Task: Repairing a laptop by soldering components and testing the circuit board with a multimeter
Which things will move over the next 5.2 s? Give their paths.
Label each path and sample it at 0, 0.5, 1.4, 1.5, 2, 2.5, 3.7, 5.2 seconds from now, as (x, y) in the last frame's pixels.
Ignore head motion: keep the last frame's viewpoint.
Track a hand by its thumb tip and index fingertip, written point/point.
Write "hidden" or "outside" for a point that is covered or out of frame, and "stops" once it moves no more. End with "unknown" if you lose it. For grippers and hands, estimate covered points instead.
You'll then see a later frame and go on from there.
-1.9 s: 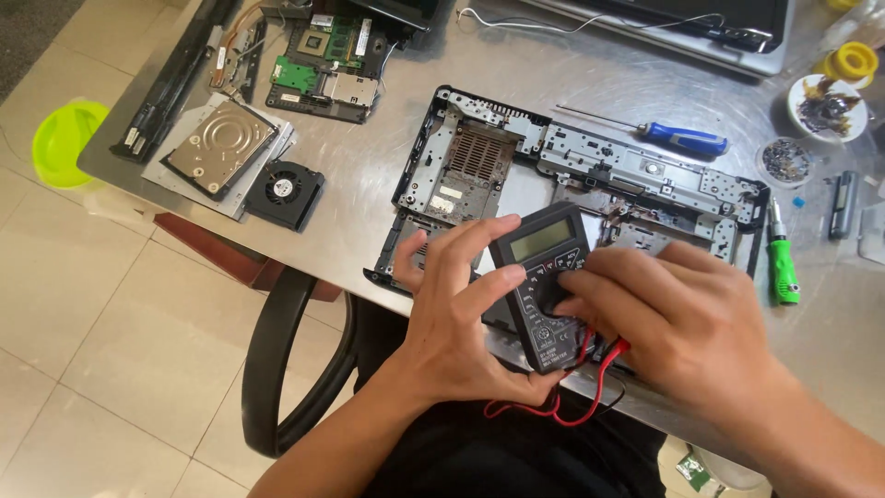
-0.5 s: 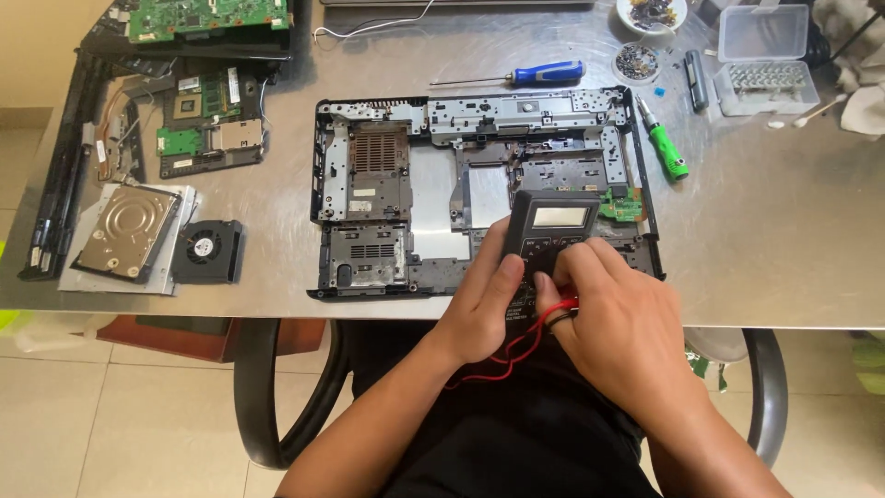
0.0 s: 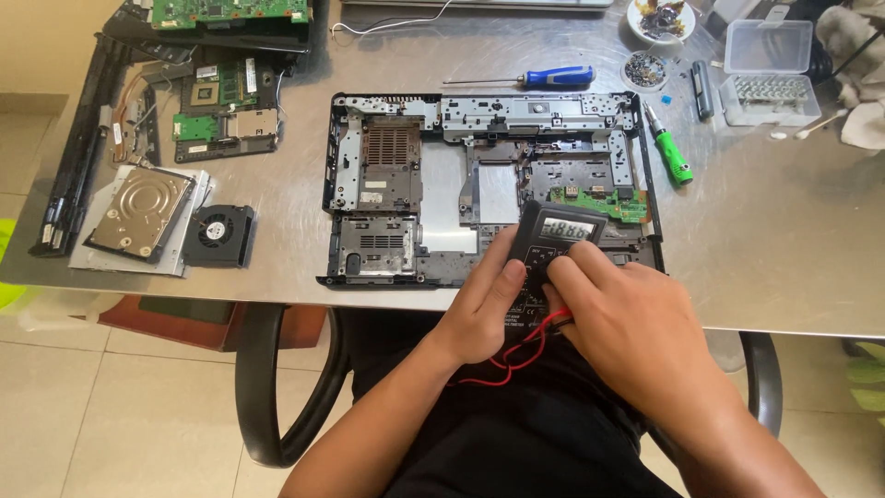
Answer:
black digital multimeter: (549, 266) (549, 269) (489, 218) (462, 197) (489, 150) (514, 156) (436, 145) (443, 108)
red test probe: (559, 317) (559, 320) (731, 152) (706, 126) (682, 105) (670, 97) (622, 145) (617, 124)
black test probe: hidden hidden (713, 159) (695, 139) (675, 121) (661, 109) hidden hidden
small green circuit board with ports: (603, 205) (603, 205) (603, 205) (603, 205) (603, 205) (603, 205) (589, 181) (579, 156)
left hand: (518, 260)/(544, 225) (518, 254)/(542, 221) (475, 221)/(458, 180) (449, 194)/(434, 160) (476, 144)/(458, 103) (504, 153)/(488, 105) (422, 134)/(415, 89) (440, 102)/(427, 62)
right hand: (561, 296)/(574, 295) (568, 280)/(570, 291) (763, 155)/(697, 145) (764, 122)/(705, 118) (661, 86)/(683, 79) (731, 41)/(661, 88) (576, 192)/(587, 162) (568, 157)/(581, 131)

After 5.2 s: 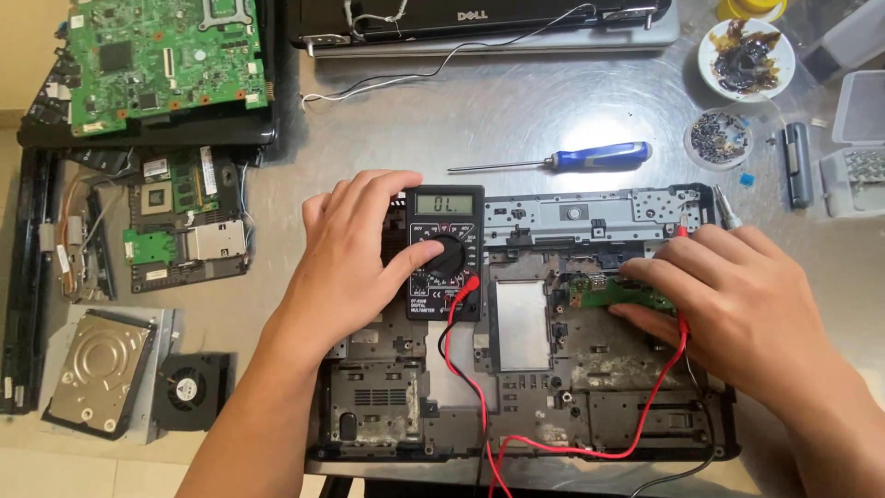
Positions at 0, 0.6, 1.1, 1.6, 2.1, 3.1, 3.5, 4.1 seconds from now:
red test probe: (682, 270) (687, 270) (717, 285) (741, 395) (685, 428) (695, 290) (690, 293) (689, 324)
black test probe: hidden hidden (676, 261) (716, 380) (680, 447) (590, 288) (589, 292) (621, 358)
small green circuit board with ports: (625, 295) (627, 291) (630, 292) (630, 292) (630, 292) (641, 303) (633, 295) (619, 293)
left hand: (439, 244)/(419, 185) (435, 249)/(413, 178) (393, 220)/(393, 174) (538, 337)/(564, 326) (612, 393)/(625, 382) (578, 341)/(595, 303) (577, 339)/(563, 334) (602, 400)/(628, 391)
right hand: (611, 302)/(630, 271) (615, 307)/(634, 270) (683, 279)/(676, 251) (680, 403)/(725, 397) (608, 457)/(670, 439) (633, 320)/(640, 272) (629, 302)/(645, 273) (632, 339)/(618, 310)

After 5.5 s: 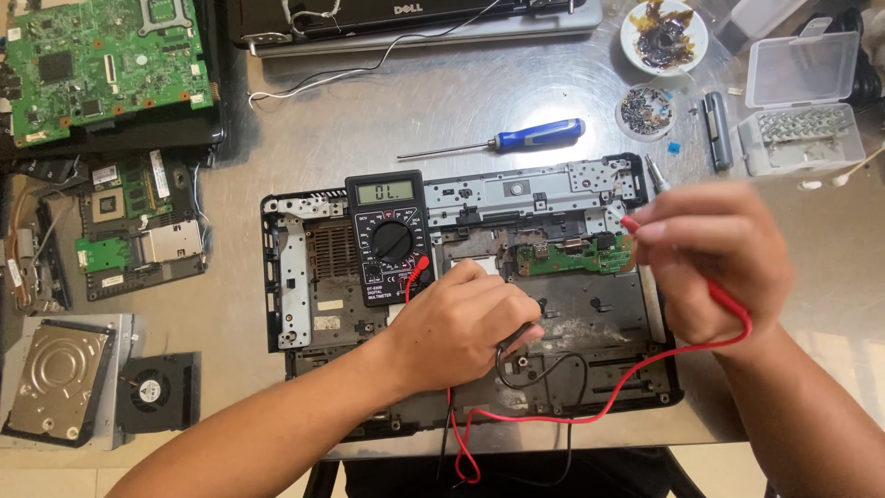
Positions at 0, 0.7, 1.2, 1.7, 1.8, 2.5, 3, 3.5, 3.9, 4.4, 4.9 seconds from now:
red test probe: (684, 266) (631, 267) (613, 270) (614, 271) (613, 271) (616, 269) stops
black test probe: (513, 338) (541, 316) (540, 304) (539, 304) stops
left hand: (540, 325)/(528, 317) (544, 314)/(549, 314) (539, 304)/(547, 304) (540, 303)/(544, 303) (540, 304)/(543, 304) (540, 301)/(536, 310) (539, 302)/(534, 313) (537, 301)/(532, 312) (533, 296)/(527, 315) stops
right hand: (670, 244)/(654, 240) (597, 261)/(607, 263) (577, 271)/(599, 274) (577, 272)/(604, 275) (576, 271)/(603, 274) (573, 267)/(604, 274) (574, 265)/(605, 275) (574, 269)/(602, 274) (576, 268)/(596, 272) stops

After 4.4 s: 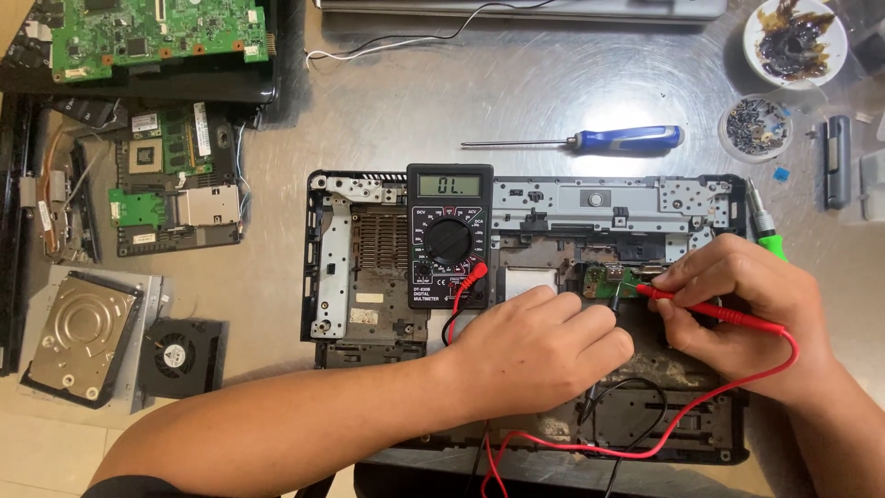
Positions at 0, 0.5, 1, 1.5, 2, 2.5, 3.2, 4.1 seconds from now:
red test probe: (708, 308) (707, 308) (709, 306) (708, 305) (709, 307) (708, 307) (709, 307) (758, 317)
black test probe: (607, 339) (606, 337) (603, 331) (602, 330) (604, 331) (604, 331) (604, 332) (585, 387)
small green circuit board with ports: (626, 282) (626, 282) (626, 282) (626, 282) (626, 282) (626, 282) (626, 282) (656, 289)
left hand: (604, 328)/(593, 350) (603, 328)/(591, 350) (600, 330)/(594, 350) (598, 330)/(593, 350) (600, 330)/(592, 350) (600, 330)/(591, 350) (602, 329)/(592, 351) (625, 384)/(613, 403)
right hand: (656, 303)/(680, 311) (655, 303)/(680, 311) (655, 298)/(679, 306) (655, 298)/(679, 306) (656, 299)/(678, 307) (653, 299)/(677, 307) (659, 297)/(680, 307) (673, 308)/(689, 272)

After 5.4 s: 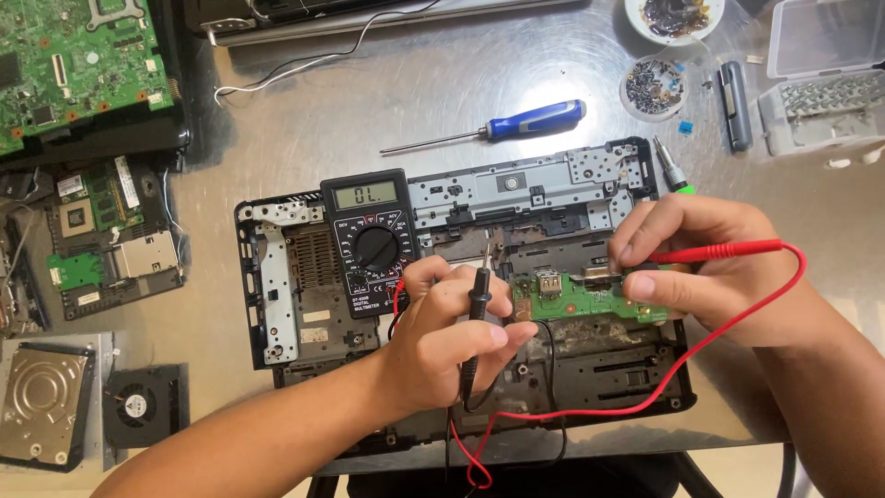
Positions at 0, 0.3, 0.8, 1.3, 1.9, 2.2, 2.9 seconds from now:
red test probe: (705, 253) (693, 242) (714, 242) (723, 266) (723, 247) (695, 287) (743, 258)
black test probe: (474, 321) (479, 325) (479, 322) (485, 316) (487, 323) (485, 316) (486, 296)
left hand: (526, 326)/(499, 341) (525, 326)/(499, 342) (525, 327)/(501, 340) (513, 318)/(510, 328) (517, 310)/(518, 334) (508, 309)/(506, 315) (549, 361)/(501, 295)
right hand: (628, 286)/(637, 267) (620, 280)/(623, 270) (667, 249)/(629, 264) (707, 283)/(647, 263) (678, 253)/(638, 260) (717, 273)/(612, 280) (648, 244)/(631, 246)

